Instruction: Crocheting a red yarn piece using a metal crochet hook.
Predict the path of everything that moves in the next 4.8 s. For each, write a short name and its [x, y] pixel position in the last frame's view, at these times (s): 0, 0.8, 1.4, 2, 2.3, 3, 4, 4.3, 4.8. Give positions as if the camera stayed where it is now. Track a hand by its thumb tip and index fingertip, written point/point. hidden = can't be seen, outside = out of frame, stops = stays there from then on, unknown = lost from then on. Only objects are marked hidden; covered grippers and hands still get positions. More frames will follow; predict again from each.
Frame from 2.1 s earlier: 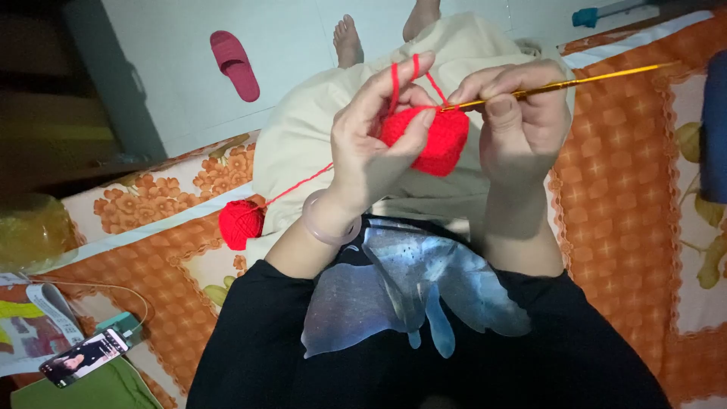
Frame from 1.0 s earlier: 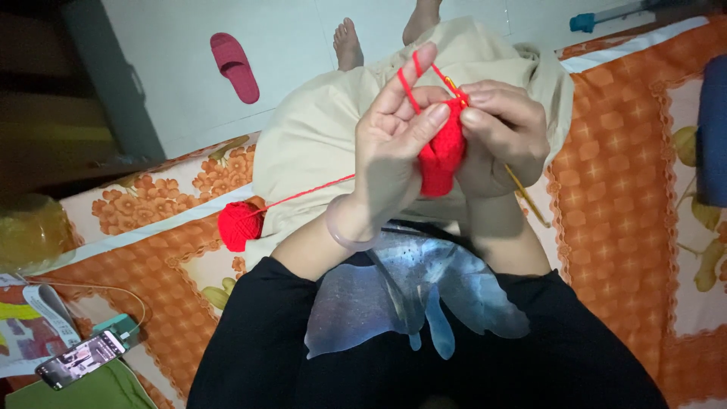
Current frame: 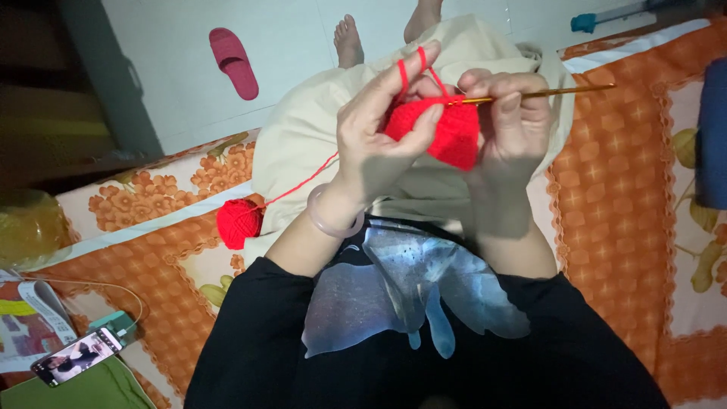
gold metal crochet hook: [528, 94] [552, 103] [552, 110] [536, 117] [508, 89] [519, 118] [555, 128] [546, 103] [536, 101]
red crocheted piece: [440, 132] [458, 134] [453, 142] [457, 134] [453, 114] [430, 127] [427, 144] [430, 136] [449, 134]
left hand: [436, 103]/[424, 50] [414, 143]/[425, 136] [394, 119]/[407, 81] [457, 118]/[407, 48] [447, 109]/[455, 97] [445, 106]/[389, 14] [435, 118]/[416, 32] [443, 116]/[421, 38] [447, 117]/[418, 36]
right hand: [511, 94]/[496, 96] [513, 96]/[502, 99] [502, 111]/[489, 108] [504, 101]/[493, 99] [497, 80]/[477, 64] [483, 109]/[471, 100] [511, 120]/[491, 117] [509, 105]/[493, 108] [513, 98]/[493, 96]

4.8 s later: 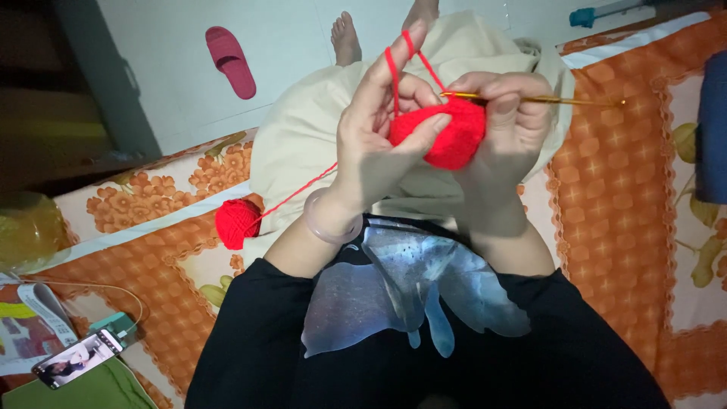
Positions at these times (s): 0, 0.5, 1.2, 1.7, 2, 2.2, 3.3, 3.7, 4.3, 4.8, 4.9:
gold metal crochet hook: [532, 99] [545, 83] [566, 111] [535, 145] [539, 94] [499, 110] [522, 86] [544, 84] [546, 92] [554, 102] [553, 114]
left hand: [443, 115]/[412, 34] [431, 113]/[412, 42] [433, 114]/[414, 41] [427, 107]/[417, 51] [441, 108]/[410, 32] [442, 109]/[405, 37] [435, 113]/[414, 35] [432, 112]/[415, 36] [428, 112]/[415, 36] [425, 110]/[411, 36] [423, 111]/[407, 41]
right hand: [508, 96]/[488, 94] [518, 87]/[502, 90] [503, 113]/[488, 105] [481, 112]/[471, 112] [510, 95]/[492, 92] [479, 109]/[464, 101] [498, 89]/[488, 90] [502, 93]/[494, 89] [495, 94]/[492, 94] [493, 98]/[489, 95] [490, 101]/[483, 101]

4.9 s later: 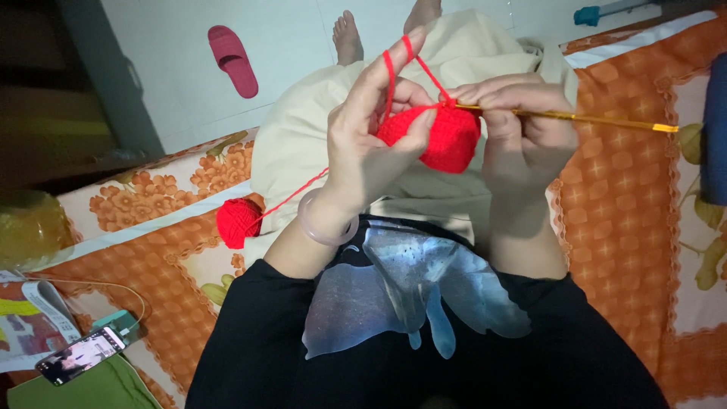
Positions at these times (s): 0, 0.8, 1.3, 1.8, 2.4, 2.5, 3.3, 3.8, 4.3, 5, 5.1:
gold metal crochet hook: [557, 116] [512, 154] [522, 146] [532, 147] [530, 108] [535, 111] [487, 81] [498, 84] [486, 82] [526, 127] [528, 133]
red crocheted piece: [437, 137] [446, 132] [448, 135] [431, 128] [446, 129] [449, 128] [456, 113] [455, 126] [455, 123] [428, 138] [427, 141]
left hand: [425, 111]/[410, 41] [443, 102]/[401, 35] [442, 103]/[418, 28] [422, 92]/[394, 31] [438, 106]/[409, 46] [443, 109]/[417, 49] [445, 96]/[448, 77] [444, 108]/[429, 57] [433, 105]/[438, 87] [435, 116]/[414, 62] [435, 117]/[418, 63]
right hand: [493, 102]/[486, 101] [485, 115]/[477, 106] [492, 118]/[491, 112] [493, 127]/[485, 123] [500, 100]/[483, 89] [504, 101]/[489, 91] [490, 74]/[472, 58] [498, 81]/[488, 69] [487, 75]/[475, 59] [485, 116]/[473, 107] [489, 122]/[472, 112]

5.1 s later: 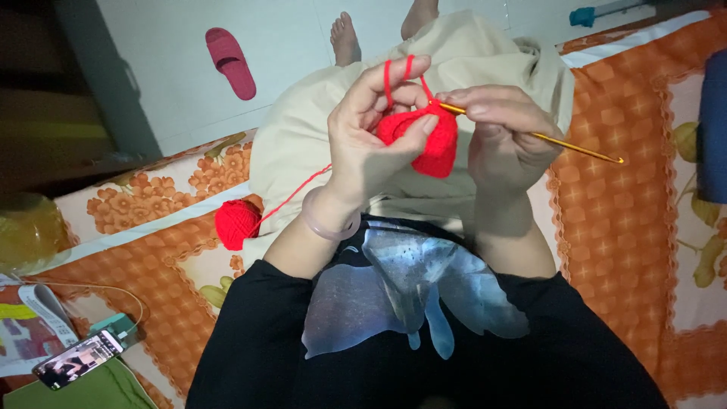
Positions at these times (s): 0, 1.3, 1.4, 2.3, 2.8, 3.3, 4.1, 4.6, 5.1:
gold metal crochet hook: [526, 132] [504, 97] [537, 88] [551, 97] [537, 119] [513, 105] [545, 94] [551, 87] [551, 89]
red crocheted piece: [425, 141] [448, 133] [452, 132] [459, 123] [453, 128] [446, 133] [446, 137] [429, 138] [429, 138]
left hand: [433, 117]/[415, 63] [444, 125]/[438, 68] [421, 125]/[427, 109] [360, 139]/[377, 146] [446, 119]/[387, 63] [431, 107]/[384, 19] [433, 107]/[387, 29] [429, 103]/[388, 32] [426, 103]/[390, 31]
right hand: [487, 121]/[470, 112] [497, 96]/[479, 93] [511, 87]/[491, 89] [504, 94]/[489, 97] [502, 100]/[490, 95] [501, 99]/[491, 95] [520, 94]/[501, 90] [510, 90]/[493, 90] [508, 94]/[487, 95]

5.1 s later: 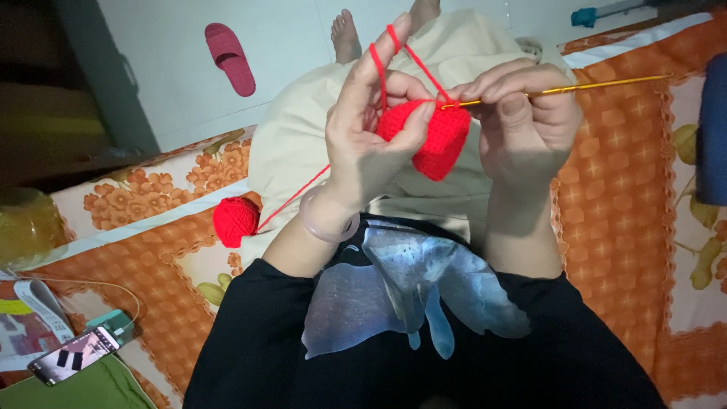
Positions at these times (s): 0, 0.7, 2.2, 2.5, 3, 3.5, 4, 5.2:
gold metal crochet hook: [557, 90] [527, 135] [506, 110] [518, 113] [484, 84] [495, 110] [528, 122] [533, 91]
red crocheted piece: [432, 137] [435, 130] [434, 128] [441, 130] [443, 114] [430, 126] [426, 132] [448, 127]
left hand: [430, 103]/[394, 29] [421, 95]/[412, 55] [426, 93]/[395, 37] [438, 109]/[395, 44] [439, 101]/[448, 87] [449, 109]/[396, 26] [434, 111]/[406, 34] [439, 114]/[433, 56]
right hand: [513, 95]/[491, 95] [483, 109]/[460, 103] [502, 111]/[487, 104] [498, 105]/[484, 100] [480, 76]/[463, 61] [474, 104]/[460, 92] [490, 111]/[475, 105] [514, 86]/[491, 86]

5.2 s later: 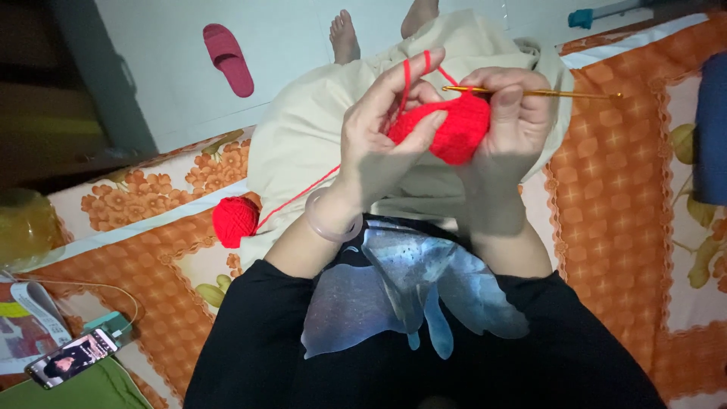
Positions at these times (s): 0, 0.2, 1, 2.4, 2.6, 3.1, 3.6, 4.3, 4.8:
gold metal crochet hook: [532, 92] [527, 85] [558, 90] [526, 160] [527, 159] [515, 117] [519, 112] [538, 124] [534, 57]
red crocheted piece: [448, 128] [451, 134] [434, 139] [429, 145] [424, 143] [439, 134] [444, 145] [446, 149] [437, 120]
left hand: [438, 115]/[432, 57] [436, 111]/[434, 59] [422, 110]/[429, 63] [420, 111]/[421, 70] [415, 109]/[419, 78] [421, 104]/[425, 85] [455, 126]/[444, 73] [379, 169]/[387, 154] [406, 144]/[341, 42]
right hand: [513, 87]/[489, 87] [519, 84]/[494, 89] [515, 90]/[496, 95] [494, 149]/[479, 139] [489, 142]/[476, 141] [478, 114]/[461, 106] [491, 110]/[474, 107] [480, 127]/[462, 131] [461, 75]/[441, 78]

